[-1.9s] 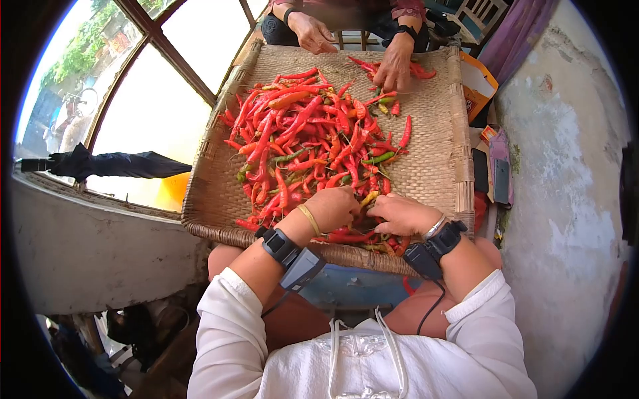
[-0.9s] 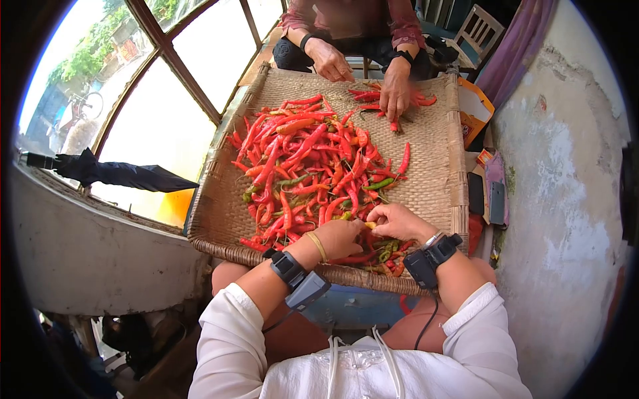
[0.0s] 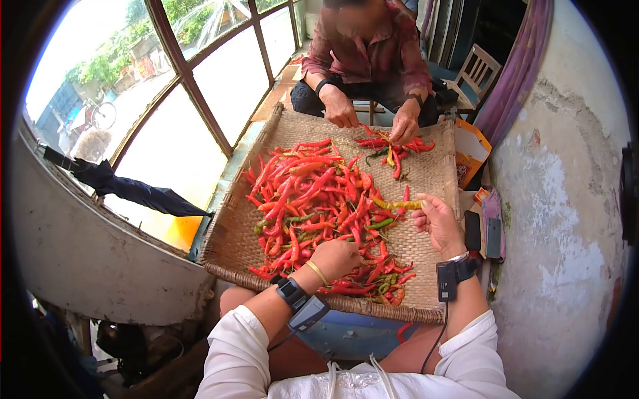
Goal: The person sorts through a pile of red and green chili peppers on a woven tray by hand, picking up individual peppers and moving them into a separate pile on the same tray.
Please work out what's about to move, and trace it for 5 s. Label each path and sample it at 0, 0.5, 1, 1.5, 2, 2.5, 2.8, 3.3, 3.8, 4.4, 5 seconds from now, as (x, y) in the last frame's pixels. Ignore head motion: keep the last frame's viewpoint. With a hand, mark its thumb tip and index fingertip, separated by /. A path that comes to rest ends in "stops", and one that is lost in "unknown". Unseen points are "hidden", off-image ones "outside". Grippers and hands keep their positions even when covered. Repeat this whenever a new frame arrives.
yellow chili pepper: (397, 204) (412, 178) stops
small red chili pepper: hidden hidden (382, 264) (396, 196) hidden hidden hidden hidden hidden hidden hidden
curved red chili pepper: hidden hidden hidden hidden (360, 248) (369, 242) (417, 173) (402, 165) (402, 165) hidden hidden
yellow-green chili pepper: hidden hidden hidden hidden hidden hidden hidden hidden (368, 262) (368, 262) (372, 241)
left hand: (362, 260)/(353, 256) (345, 266)/(342, 256) (354, 276)/(361, 264) (359, 255)/(358, 250) (357, 263)/(357, 256) (373, 256)/(372, 255) (363, 252)/(360, 249) (351, 268)/(348, 261) (363, 254)/(363, 250) (354, 247)/(353, 237) (357, 258)/(350, 254)
right hand: (416, 208)/(411, 201) (375, 278)/(369, 264) (384, 278)/(381, 270) (403, 190)/(398, 180) (365, 255)/(358, 244) (374, 233)/(373, 235) (429, 189)/(434, 186) (364, 267)/(365, 259) (370, 252)/(371, 250) (411, 195)/(406, 195) (389, 234)/(388, 234)

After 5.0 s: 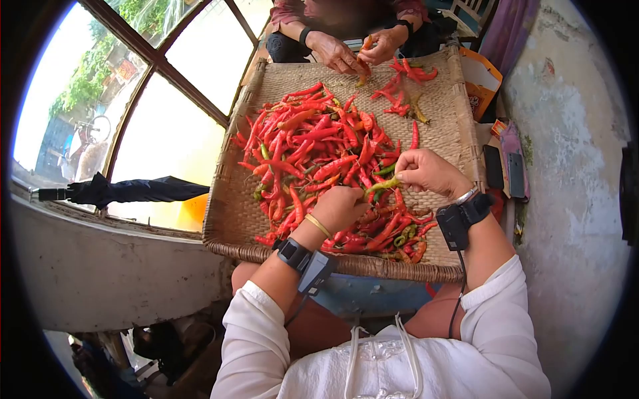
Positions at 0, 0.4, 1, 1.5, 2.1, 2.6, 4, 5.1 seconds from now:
yellow-green chili pepper: (382, 186) (414, 99) stops
dark green chili pepper: hidden (378, 192) (379, 179) (406, 119) stops
slender red chili pepper: hidden hidden hidden hidden (367, 193) (396, 133) (400, 116) (400, 116)
left hand: (367, 208)/(359, 204) (365, 209)/(370, 210) (374, 201)/(374, 196) (347, 190)/(339, 168) (369, 197)/(372, 177) (361, 183)/(363, 173) (372, 202)/(371, 196) (303, 167)/(301, 136)
right hand: (399, 177)/(398, 177) (386, 191)/(377, 174) (385, 169)/(382, 168) (372, 205)/(367, 188) (374, 193)/(371, 196) (425, 137)/(415, 133) (373, 180)/(372, 185) (399, 147)/(391, 146)

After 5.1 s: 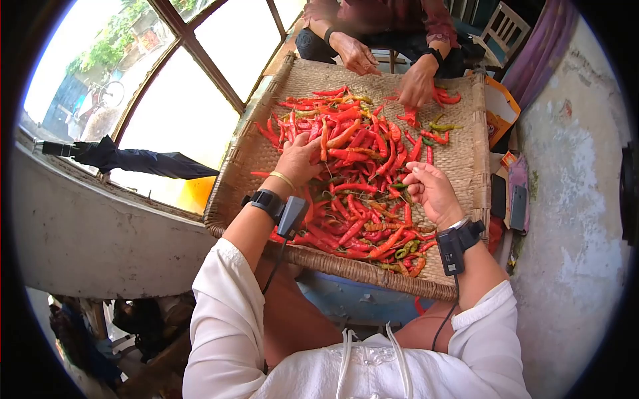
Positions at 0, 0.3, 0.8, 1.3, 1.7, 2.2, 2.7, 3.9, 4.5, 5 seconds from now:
left hand: (319, 170)/(322, 139) (324, 204)/(343, 182) (355, 199)/(355, 195) (373, 198)/(375, 183) (369, 207)/(368, 201) (371, 189)/(371, 177) (371, 201)/(375, 185) (367, 213)/(357, 206) (357, 214)/(357, 210) (365, 189)/(364, 183)
right hand: (418, 166)/(410, 164) (409, 174)/(402, 173) (397, 185)/(390, 185) (384, 201)/(373, 197) (390, 202)/(381, 202) (418, 165)/(425, 150) (380, 198)/(379, 183) (391, 190)/(384, 186) (389, 197)/(384, 192) (384, 203)/(378, 192)

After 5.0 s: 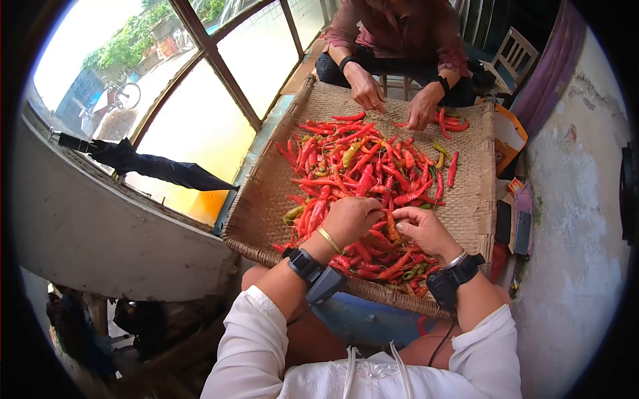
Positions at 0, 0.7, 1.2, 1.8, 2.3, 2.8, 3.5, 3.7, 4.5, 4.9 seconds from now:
orange chili pepper: (392, 227) (392, 227) (400, 227) (435, 167) stops
pointed red chili pepper: hidden hidden hidden hidden (399, 224) (444, 152) (452, 158) (452, 158) hidden hidden
left hand: (379, 214)/(378, 208) (369, 241)/(374, 230) (387, 219)/(388, 203) (382, 239)/(384, 220) (395, 229)/(392, 219) (383, 251)/(380, 242) (391, 237)/(394, 223) (395, 231)/(397, 217) (364, 208)/(360, 189) (378, 216)/(375, 206)
right hand: (397, 227)/(391, 217) (419, 203)/(412, 199) (397, 238)/(399, 233) (403, 215)/(401, 208) (401, 229)/(399, 227) (464, 177)/(459, 171) (405, 236)/(408, 227) (398, 240)/(402, 243) (403, 221)/(397, 218) (396, 225)/(393, 220)

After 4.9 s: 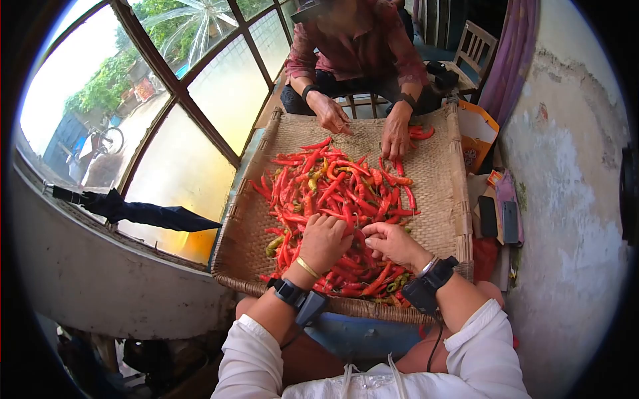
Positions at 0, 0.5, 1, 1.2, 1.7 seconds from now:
thin red chili pepper: (359, 235) (364, 235) (398, 181) (392, 181) hidden
large red chili pepper: hidden hidden (365, 239) (382, 241) (376, 235)
left hand: (349, 237)/(344, 228) (362, 242)/(361, 235) (363, 249)/(366, 237) (367, 255)/(374, 243) (362, 251)/(364, 246)
right hand: (366, 243)/(364, 238) (368, 242)/(369, 243) (428, 181)/(422, 176) (389, 218)/(383, 209) (390, 214)/(382, 219)

